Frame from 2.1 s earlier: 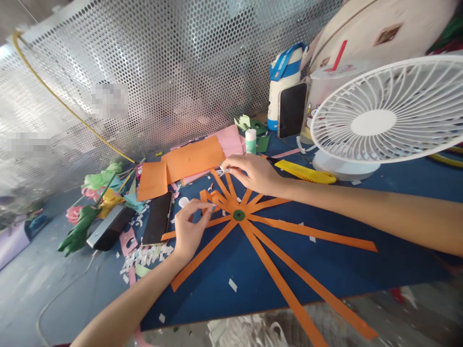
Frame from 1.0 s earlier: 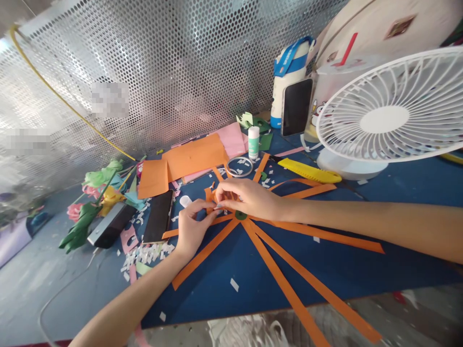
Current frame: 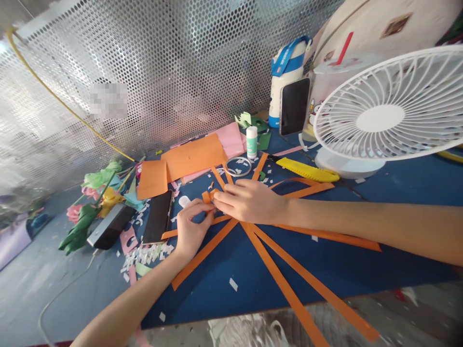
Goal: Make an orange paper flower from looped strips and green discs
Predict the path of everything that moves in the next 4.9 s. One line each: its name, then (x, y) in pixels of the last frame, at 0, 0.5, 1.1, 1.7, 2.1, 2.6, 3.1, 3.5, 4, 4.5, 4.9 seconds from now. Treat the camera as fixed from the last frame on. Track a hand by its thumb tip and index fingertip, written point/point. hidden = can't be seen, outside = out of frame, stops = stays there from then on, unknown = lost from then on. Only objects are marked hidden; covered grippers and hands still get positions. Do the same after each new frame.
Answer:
left hand: (213, 210)/(218, 211) (215, 210)/(219, 214) (214, 209)/(217, 212) (213, 208)/(216, 211) (212, 208)/(216, 209) (216, 212)/(221, 211) (209, 205)/(214, 199) (208, 203)/(209, 189) (224, 218)/(222, 198) (235, 238)/(247, 211) (221, 214)/(214, 188)
right hand: (221, 200)/(220, 201) (221, 202)/(223, 204) (224, 190)/(227, 195) (224, 200)/(230, 206) (225, 187)/(233, 192) (222, 206)/(214, 213) (228, 192)/(225, 205) (233, 201)/(229, 207) (235, 203)/(235, 209) (234, 195)/(236, 204) (230, 188)/(225, 190)

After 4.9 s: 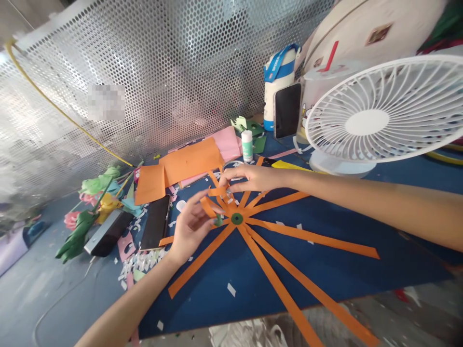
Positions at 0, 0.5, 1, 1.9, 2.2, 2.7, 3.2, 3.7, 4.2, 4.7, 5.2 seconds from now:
left hand: (217, 219)/(210, 192) (206, 207)/(191, 189) (215, 213)/(206, 202) (219, 218)/(210, 205) (218, 218)/(210, 205) (221, 217)/(210, 204) (217, 215)/(205, 203) (211, 210)/(200, 201) (211, 211)/(208, 205) (202, 206)/(204, 204) (206, 208)/(208, 212)
right hand: (226, 192)/(222, 194) (221, 193)/(222, 195) (218, 205)/(222, 207) (219, 210)/(227, 208) (218, 208)/(225, 207) (216, 210)/(223, 208) (221, 181)/(215, 182) (226, 187)/(214, 188) unknown

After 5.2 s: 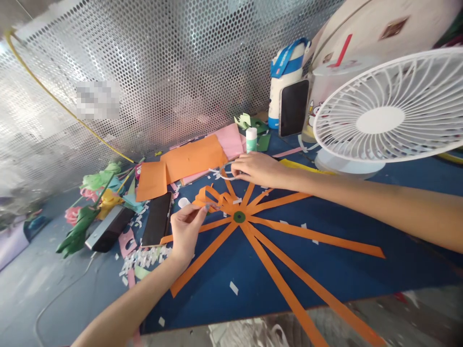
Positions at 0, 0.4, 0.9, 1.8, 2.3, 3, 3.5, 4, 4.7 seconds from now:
thin white tape roll: (231, 172) (220, 191) (218, 194) hidden hidden hidden hidden hidden (237, 169)
left hand: (209, 205)/(211, 209) (210, 206)/(211, 201) (213, 208)/(212, 207) (220, 212)/(222, 214) (218, 214)/(223, 215) (219, 214)/(223, 213) (217, 213)/(222, 216) (214, 212)/(221, 216) (215, 210)/(216, 212)
right hand: (236, 175)/(237, 176) (222, 197)/(223, 195) (219, 202)/(215, 200) (216, 200)/(223, 205) (217, 200)/(223, 205) (218, 200)/(223, 205) (222, 206)/(222, 212) (225, 204)/(228, 204) (234, 170)/(221, 168)

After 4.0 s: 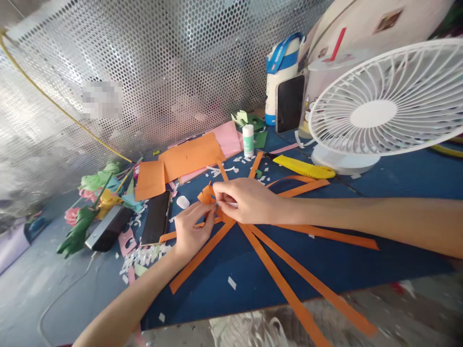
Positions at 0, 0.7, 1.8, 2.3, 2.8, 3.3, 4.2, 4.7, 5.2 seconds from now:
left hand: (211, 210)/(218, 213) (212, 207)/(214, 210) (214, 208)/(215, 206) (210, 210)/(213, 211) (212, 209)/(214, 209) (211, 207)/(213, 206) (209, 207)/(212, 206) (210, 207)/(213, 206) (211, 206)/(214, 201)
right hand: (222, 201)/(225, 201) (232, 167)/(218, 166) (214, 200)/(214, 199) (217, 199)/(217, 200) (218, 197)/(219, 202) (226, 192)/(224, 196) (220, 194)/(220, 199) (219, 193)/(220, 200) (217, 198)/(220, 197)

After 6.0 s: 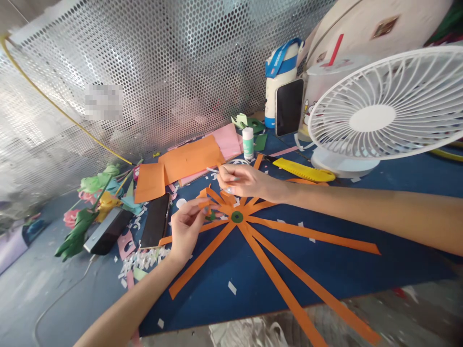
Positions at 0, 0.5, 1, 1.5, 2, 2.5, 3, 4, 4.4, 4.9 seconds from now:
left hand: (208, 207)/(210, 201) (212, 210)/(216, 208) (219, 216)/(219, 199) (210, 208)/(209, 194) (211, 208)/(195, 188) (219, 217)/(209, 190) (223, 218)/(209, 190) (220, 213)/(206, 190) (208, 206)/(197, 186) (215, 211)/(223, 209)
right hand: (228, 193)/(239, 182) (227, 212)/(236, 191) (220, 206)/(233, 192) (234, 226)/(229, 226) (232, 235)/(234, 231) (219, 214)/(227, 211) (222, 212)/(226, 207) (216, 203)/(220, 199) (231, 172)/(227, 167) (230, 173)/(220, 175)

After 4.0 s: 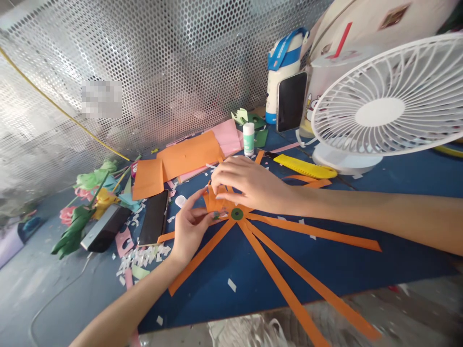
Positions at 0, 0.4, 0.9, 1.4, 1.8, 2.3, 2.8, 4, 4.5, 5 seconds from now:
thin white tape roll: (237, 162) (237, 162) (237, 162) (237, 162) (237, 162) (230, 174) (219, 185) (221, 196) (214, 184) (227, 179)
left hand: (220, 210)/(206, 186) (208, 203)/(196, 182) (214, 208)/(222, 205) (203, 201)/(203, 191) (205, 203)/(209, 201) (204, 203)/(207, 203) (205, 203)/(206, 202) (210, 207)/(216, 209) (213, 210)/(220, 213) (208, 205)/(209, 204)
right hand: (215, 199)/(219, 196) (231, 168)/(226, 164) (230, 169)/(219, 171) (221, 189)/(220, 188) (220, 202)/(220, 201) (239, 179)/(242, 182) (221, 197)/(229, 196) (220, 198)/(223, 204) (221, 186)/(223, 194) (224, 181)/(218, 185)

